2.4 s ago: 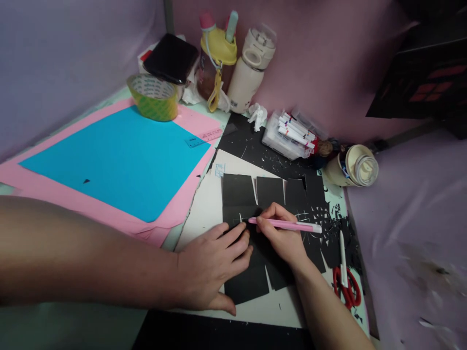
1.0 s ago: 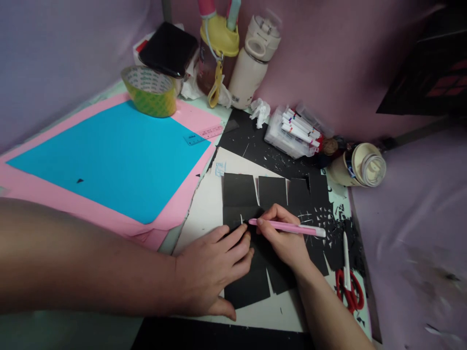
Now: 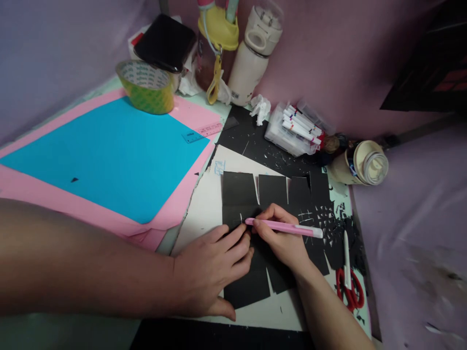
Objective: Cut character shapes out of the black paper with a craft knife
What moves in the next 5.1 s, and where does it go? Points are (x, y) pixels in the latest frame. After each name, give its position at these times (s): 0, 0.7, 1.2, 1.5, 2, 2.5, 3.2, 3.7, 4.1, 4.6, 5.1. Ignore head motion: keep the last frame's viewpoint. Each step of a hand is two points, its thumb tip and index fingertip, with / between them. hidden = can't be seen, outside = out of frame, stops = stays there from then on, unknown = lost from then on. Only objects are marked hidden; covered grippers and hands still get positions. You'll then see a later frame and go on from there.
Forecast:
pink craft knife: (284, 227) (285, 227) (284, 227) (289, 224) (290, 230) (292, 227) (289, 233) (280, 253) (283, 257) (285, 255) (284, 251)
right hand: (254, 221)/(260, 226) (256, 220)/(262, 228) (255, 220)/(260, 227) (260, 216)/(269, 227) (260, 218)/(266, 228) (262, 217)/(265, 229) (261, 217)/(260, 224) (256, 224)/(256, 228) (258, 225)/(258, 234) (259, 226)/(259, 237) (257, 223)/(258, 229)

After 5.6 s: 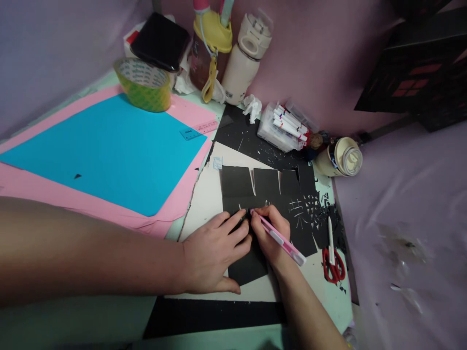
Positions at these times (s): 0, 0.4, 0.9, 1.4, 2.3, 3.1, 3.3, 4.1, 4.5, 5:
pink craft knife: (278, 236) (279, 239) (280, 235) (276, 237) (286, 235) (286, 226) (280, 225) (277, 223) (279, 223) (283, 223)
left hand: (243, 291)/(250, 235) (242, 291)/(250, 236) (243, 292)/(251, 235) (243, 291)/(250, 236) (243, 291)/(252, 234) (244, 206)/(241, 201) (241, 207)/(239, 200) stops

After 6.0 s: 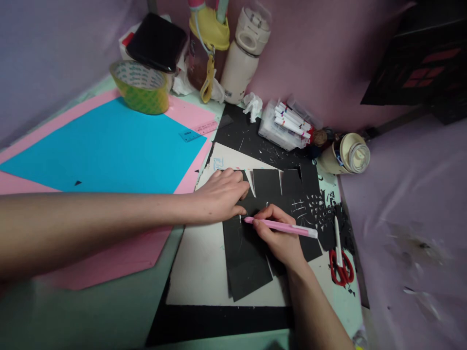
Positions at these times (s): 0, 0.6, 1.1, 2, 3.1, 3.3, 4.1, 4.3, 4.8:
left hand: (244, 210)/(240, 201) (244, 211)/(240, 200) (244, 212)/(240, 200) (244, 210)/(240, 200) (243, 209)/(240, 200) (242, 208)/(240, 200) (245, 209)/(242, 210) stops

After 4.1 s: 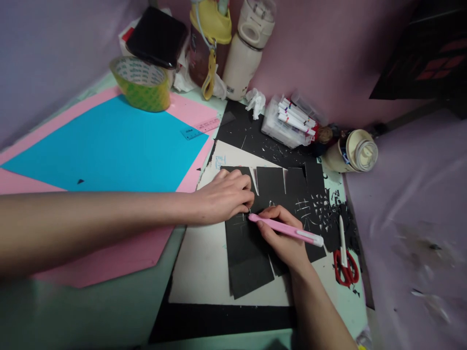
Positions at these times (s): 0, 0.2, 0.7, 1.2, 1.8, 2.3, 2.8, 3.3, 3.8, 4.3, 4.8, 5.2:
pink craft knife: (285, 229) (284, 229) (288, 232) (295, 234) (295, 268) (282, 282) (279, 285) (277, 287) (280, 282) (284, 278) (273, 256) (267, 244)
black paper sheet with carved characters: (271, 223) (271, 222) (272, 223) (274, 224) (275, 234) (276, 236) (276, 234) (276, 234) (276, 234) (276, 235) (275, 239) (274, 240)
left hand: (247, 208)/(244, 209) (247, 207)/(244, 209) (247, 208)/(245, 208) (246, 206)/(254, 206) (245, 224)/(258, 219) (246, 229)/(250, 234) (246, 232)/(250, 235) (246, 231)/(249, 234) (246, 233)/(251, 232) (247, 232)/(252, 231) (240, 211)/(260, 211) (242, 212)/(259, 210)
right hand: (259, 220)/(263, 223) (257, 221)/(261, 225) (260, 220)/(264, 224) (268, 220)/(270, 226) (270, 243)/(271, 242) (262, 253)/(261, 254) (259, 255)/(258, 256) (257, 257)/(256, 258) (259, 255)/(259, 254) (261, 254)/(263, 248) (258, 242)/(258, 236) (253, 235)/(253, 232)

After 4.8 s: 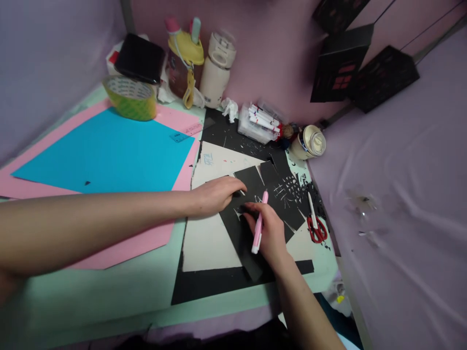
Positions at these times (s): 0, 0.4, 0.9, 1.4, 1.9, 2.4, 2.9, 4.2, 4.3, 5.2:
pink craft knife: (260, 223) (254, 215) (351, 198) (338, 190) (280, 180) (259, 186) (256, 193) (272, 181) stops
black paper sheet with carved characters: (260, 209) (259, 209) (262, 210) (257, 198) stops
small black paper cutout scrap: (242, 208) (241, 207) (332, 189) hidden hidden hidden hidden hidden hidden hidden
left hand: (230, 195)/(246, 193) (231, 195)/(245, 193) (234, 204)/(231, 195) (230, 185)/(235, 175) (226, 194)/(235, 172) (224, 199)/(234, 174) stops
right hand: (248, 215)/(247, 210) (243, 211)/(243, 208) (337, 188)/(349, 188) (332, 177)/(332, 179) (259, 175)/(254, 176) (239, 185)/(240, 186) (236, 192)/(240, 192) (258, 172)/(261, 181) stops

